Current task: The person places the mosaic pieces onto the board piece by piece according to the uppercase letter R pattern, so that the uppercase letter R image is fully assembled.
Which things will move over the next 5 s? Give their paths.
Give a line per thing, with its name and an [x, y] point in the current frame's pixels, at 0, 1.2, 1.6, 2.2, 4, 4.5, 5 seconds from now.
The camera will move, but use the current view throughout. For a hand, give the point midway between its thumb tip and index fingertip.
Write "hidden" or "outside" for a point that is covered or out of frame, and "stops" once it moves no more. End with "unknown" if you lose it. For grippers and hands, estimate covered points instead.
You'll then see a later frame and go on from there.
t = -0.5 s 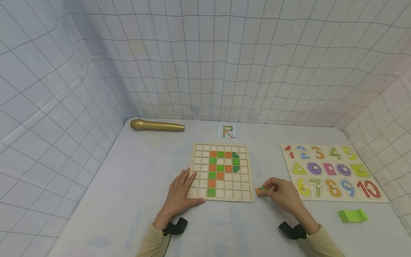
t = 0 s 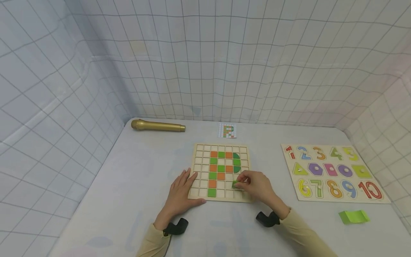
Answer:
right hand: [230, 184] [224, 184] [224, 184] [227, 181] [252, 192] stops

